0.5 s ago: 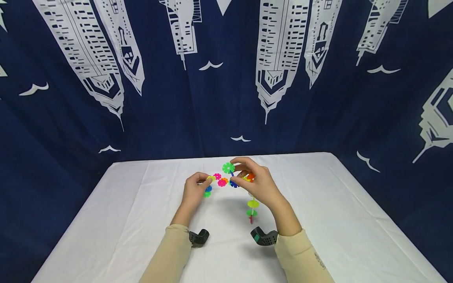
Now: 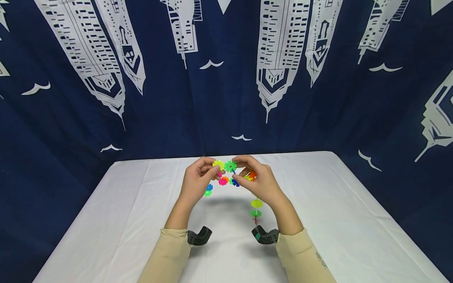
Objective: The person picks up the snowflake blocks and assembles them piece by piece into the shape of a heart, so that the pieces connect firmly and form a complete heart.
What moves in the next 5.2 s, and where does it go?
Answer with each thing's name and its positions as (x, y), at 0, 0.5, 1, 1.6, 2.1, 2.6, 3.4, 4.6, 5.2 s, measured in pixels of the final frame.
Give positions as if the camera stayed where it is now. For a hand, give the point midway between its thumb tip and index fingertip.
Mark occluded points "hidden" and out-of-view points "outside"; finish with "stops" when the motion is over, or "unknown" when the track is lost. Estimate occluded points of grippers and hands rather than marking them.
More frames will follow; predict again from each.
multicolored snowflake block chain: (253, 181) (254, 193) (253, 194) (253, 196) (252, 196) (255, 196) (249, 194) stops
yellow snowflake block: (219, 165) (221, 166) (221, 166) (225, 166) (224, 166) (225, 166) (221, 166) (227, 163) (228, 163)
left hand: (224, 167) (227, 169) (227, 166) (228, 168) (228, 168) (230, 168) (225, 164) (215, 195) (214, 193)

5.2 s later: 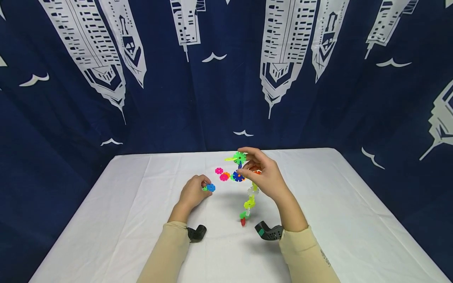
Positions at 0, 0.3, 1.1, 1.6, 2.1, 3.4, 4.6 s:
green snowflake block: (240, 158) (240, 158) (247, 162) (250, 167) (249, 168) (250, 168) (252, 165)
yellow snowflake block: (231, 160) (231, 160) (237, 162) (238, 165) (238, 167) (239, 167) (241, 165)
green snowflake block: (205, 189) (209, 185) (214, 162) (225, 165) (228, 165) (229, 164) (231, 161)
left hand: (216, 189) (217, 187) (223, 165) (231, 167) (233, 165) (235, 164) (222, 190)

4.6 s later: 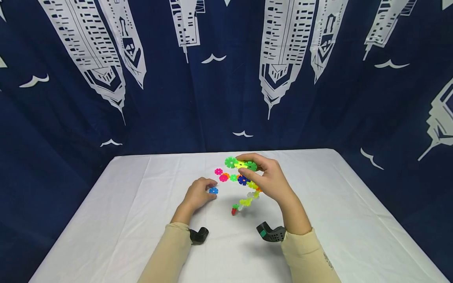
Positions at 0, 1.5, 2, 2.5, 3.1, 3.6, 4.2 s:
light blue snowflake block: (213, 191) (216, 163) (219, 164) (219, 163) (219, 164) (220, 165) (225, 168)
left hand: (221, 190) (225, 161) (228, 161) (227, 161) (228, 161) (228, 163) (234, 165)

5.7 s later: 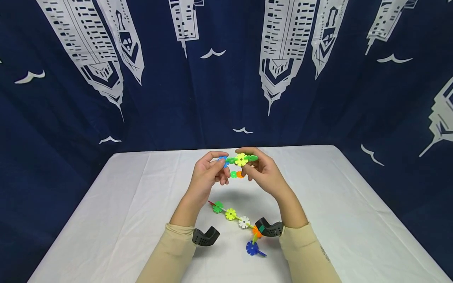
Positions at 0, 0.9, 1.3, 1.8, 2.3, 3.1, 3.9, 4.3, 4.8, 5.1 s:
multicolored snowflake block chain: (244, 223) (244, 223) (244, 223) (259, 228) (242, 192) (244, 187) (245, 192) (242, 197) (233, 195) (229, 194)
green snowflake block: (251, 158) (259, 164) (263, 161) (265, 160) (268, 154) (257, 153) (239, 162) (235, 162) (222, 157) (215, 155)
yellow snowflake block: (241, 160) (250, 158) (255, 155) (256, 154) (258, 149) (249, 150) (231, 168) (227, 168) (214, 164) (208, 163)
green snowflake block: (231, 160) (241, 153) (247, 149) (248, 148) (249, 145) (240, 144) (222, 173) (219, 175) (206, 170) (201, 171)
light blue snowflake block: (224, 161) (233, 149) (239, 144) (241, 143) (240, 141) (229, 141) (213, 181) (210, 183) (199, 177) (195, 179)
left hand: (231, 158) (236, 167) (263, 248) (258, 248) (250, 198) (250, 170) (250, 170) (246, 169) (232, 159) (225, 155)
right hand: (246, 159) (252, 160) (257, 156) (259, 155) (260, 150) (258, 146) (245, 156) (241, 158) (234, 163) (230, 170)

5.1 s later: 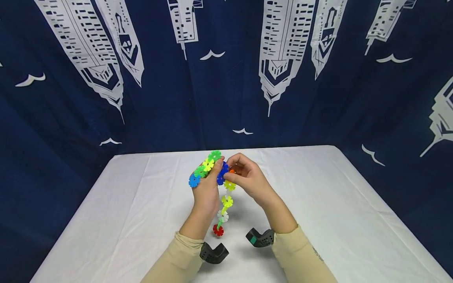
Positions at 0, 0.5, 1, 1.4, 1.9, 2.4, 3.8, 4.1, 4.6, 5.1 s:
multicolored snowflake block chain: (228, 195) (243, 187) (252, 188) (257, 185) (253, 188) (253, 174) (243, 176) (244, 176) (245, 179) (250, 186)
green snowflake block: (214, 156) (211, 153) (228, 160) (234, 157) (228, 163) (220, 161) (219, 162) (220, 163) (224, 165) (237, 154)
yellow snowflake block: (207, 164) (203, 160) (219, 165) (226, 163) (224, 174) (215, 169) (213, 171) (213, 172) (215, 174) (228, 158)
green snowflake block: (200, 172) (195, 167) (209, 167) (217, 166) (220, 183) (213, 180) (209, 181) (209, 181) (211, 181) (218, 161)
light blue snowflake block: (195, 180) (187, 174) (199, 170) (208, 169) (215, 193) (206, 190) (202, 191) (202, 192) (207, 178) (211, 165)
left hand: (225, 156) (222, 157) (235, 168) (222, 161) (231, 167) (222, 163) (221, 165) (221, 165) (226, 167) (219, 160)
right hand: (230, 171) (232, 167) (237, 170) (244, 166) (237, 172) (240, 170) (233, 172) (233, 173) (231, 171) (243, 161)

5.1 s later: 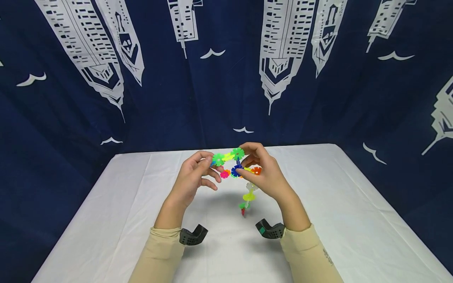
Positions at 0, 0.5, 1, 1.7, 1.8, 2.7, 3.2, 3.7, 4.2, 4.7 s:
multicolored snowflake block chain: (251, 185) (247, 192) (257, 220) (257, 220) (257, 220) (254, 218) (232, 204) (229, 202) (233, 192) (240, 186)
green snowflake block: (238, 153) (246, 159) (249, 160) (242, 170) (242, 173) (237, 168) (232, 166) (227, 162) (219, 156) (214, 160)
yellow snowflake block: (228, 157) (237, 161) (241, 161) (237, 175) (235, 180) (230, 175) (225, 173) (221, 170) (217, 166) (209, 168)
green snowflake block: (218, 160) (227, 162) (231, 163) (227, 184) (226, 188) (225, 182) (221, 180) (216, 178) (215, 174) (207, 177)
light blue snowflake block: (212, 164) (215, 162) (219, 166) (220, 189) (221, 192) (218, 187) (214, 186) (210, 184) (211, 184) (204, 186)
left hand: (219, 159) (227, 161) (234, 164) (239, 174) (240, 176) (235, 172) (231, 169) (227, 164) (223, 161) (220, 159)
right hand: (243, 160) (238, 162) (241, 161) (234, 175) (234, 176) (264, 223) (240, 207) (243, 206) (240, 182) (241, 171)

